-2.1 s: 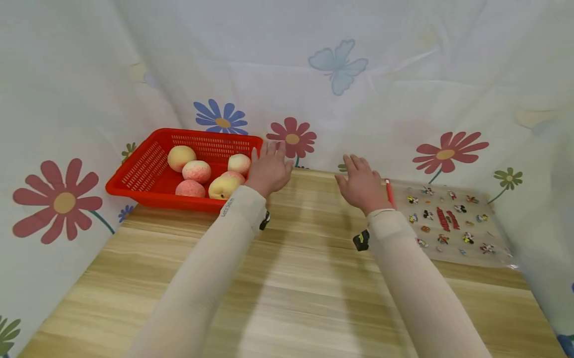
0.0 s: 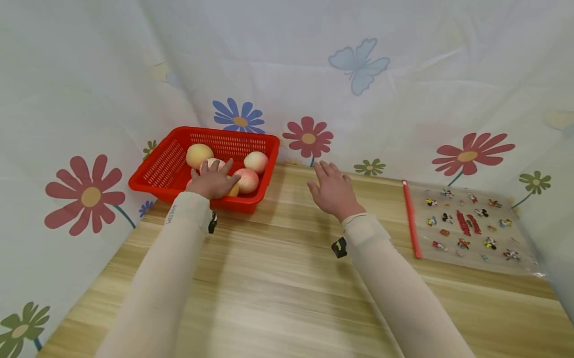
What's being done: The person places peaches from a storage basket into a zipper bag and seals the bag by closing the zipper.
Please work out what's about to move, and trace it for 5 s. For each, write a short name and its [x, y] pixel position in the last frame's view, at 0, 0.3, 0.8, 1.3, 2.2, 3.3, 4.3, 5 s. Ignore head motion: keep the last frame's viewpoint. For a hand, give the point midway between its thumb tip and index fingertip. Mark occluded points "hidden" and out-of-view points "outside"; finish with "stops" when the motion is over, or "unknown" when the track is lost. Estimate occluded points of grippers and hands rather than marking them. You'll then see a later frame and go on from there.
red plastic basket: [205, 168] [205, 168] [205, 168] [205, 168] [208, 168] [225, 170] [240, 175] [254, 177]
yellow peach: [232, 189] [232, 189] [232, 189] [232, 189] [216, 187] [234, 189] [251, 194] [265, 197]
pink peach: [246, 180] [246, 180] [246, 180] [246, 180] [242, 184] [260, 186] [277, 190] [290, 194]
left hand: [233, 169] [211, 164] [187, 159] [167, 160] [156, 176] unknown

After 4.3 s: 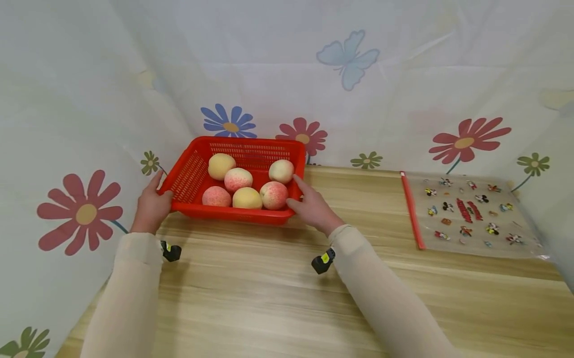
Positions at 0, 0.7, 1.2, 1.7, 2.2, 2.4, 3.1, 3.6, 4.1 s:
red plastic basket: [235, 180] [248, 181] [259, 182] [269, 182] [280, 182] [282, 182] [295, 181] [299, 181] [303, 181]
yellow peach: [247, 200] [260, 202] [270, 202] [281, 202] [292, 202] [294, 202] [305, 201] [310, 201] [313, 201]
pink peach: [274, 195] [286, 197] [297, 198] [307, 197] [316, 198] [319, 198] [330, 196] [334, 197] [338, 197]
left hand: [165, 180] [177, 183] [187, 185] [198, 185] [209, 184] [211, 184] [223, 183] [228, 183] [231, 182]
right hand: [284, 186] [299, 188] [309, 188] [321, 188] [332, 188] [334, 188] [346, 188] [351, 188] [354, 188]

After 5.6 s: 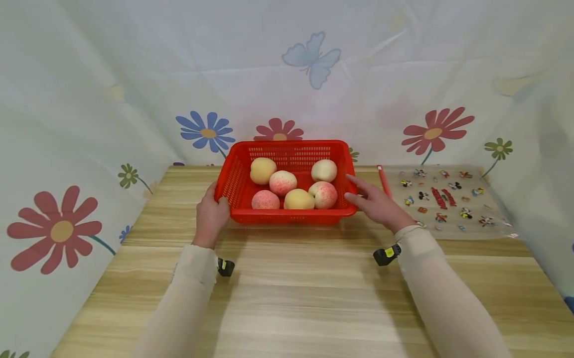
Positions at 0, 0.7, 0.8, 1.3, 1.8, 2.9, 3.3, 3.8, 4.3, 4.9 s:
clear cartoon-print bag with red zipper: [444, 201] [444, 201] [444, 201] [444, 201] [443, 201] [448, 199] [455, 199] [459, 198] stops
left hand: [216, 188] [216, 187] [216, 187] [216, 188] [216, 188] [216, 187] [226, 180] [259, 172] [290, 170] [323, 171]
right hand: [337, 184] [369, 176] [372, 178] [380, 191] [382, 195] [389, 183] [393, 178] [397, 173] stops

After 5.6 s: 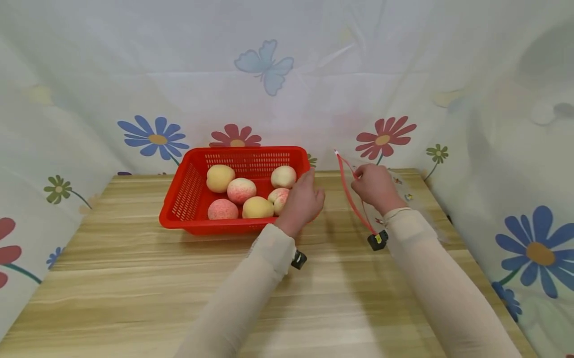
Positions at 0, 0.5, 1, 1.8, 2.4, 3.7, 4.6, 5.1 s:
clear cartoon-print bag with red zipper: [402, 199] [397, 197] [395, 200] [400, 206] [404, 203] [384, 199] [360, 199] [355, 198]
left hand: [312, 177] [336, 184] [346, 186] [347, 196] [346, 198] [335, 181] [317, 179] [287, 179]
right hand: [348, 180] [345, 181] [344, 187] [390, 179] [400, 171] [378, 166] [356, 171] [350, 169]

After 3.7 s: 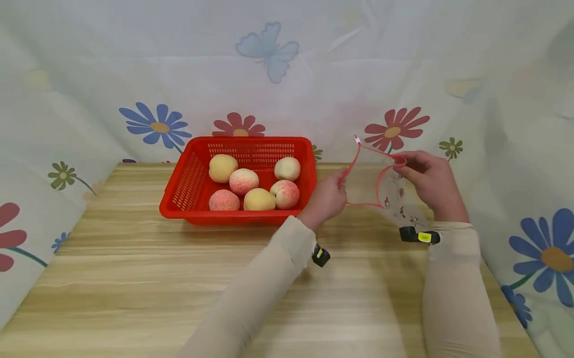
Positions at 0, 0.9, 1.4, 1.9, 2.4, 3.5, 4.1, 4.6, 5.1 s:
clear cartoon-print bag with red zipper: [391, 196] [365, 195] [360, 194] [358, 194] stops
yellow peach: [259, 201] [259, 201] [259, 201] [259, 201] [263, 198] [278, 181] [296, 175] [312, 180] [322, 183]
left hand: [340, 176] [320, 173] [290, 172] [268, 187] [267, 200] [279, 175] [295, 172] [312, 176] [321, 173]
right hand: [386, 161] [362, 165] [355, 164] [352, 165] [351, 166] [351, 166] [349, 167] [345, 167] [343, 167]

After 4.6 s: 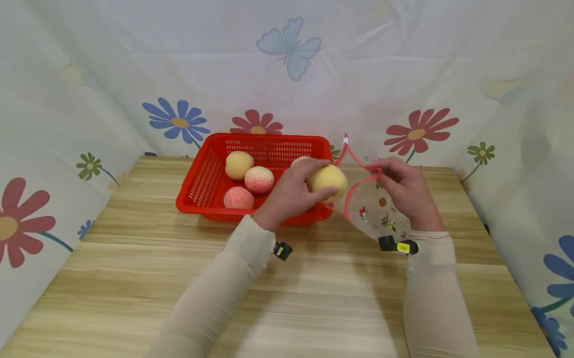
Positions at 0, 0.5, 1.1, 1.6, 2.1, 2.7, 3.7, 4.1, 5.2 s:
yellow peach: [328, 183] [339, 186] [396, 217] [395, 219] [397, 218] [398, 218] [404, 221] stops
pink peach: [300, 195] [300, 195] [300, 195] [300, 195] [300, 195] [308, 193] [309, 194] [311, 191] [321, 185]
left hand: [328, 178] [338, 175] [317, 171] [308, 172] [305, 179] [306, 190] [303, 191] [302, 188] [306, 181]

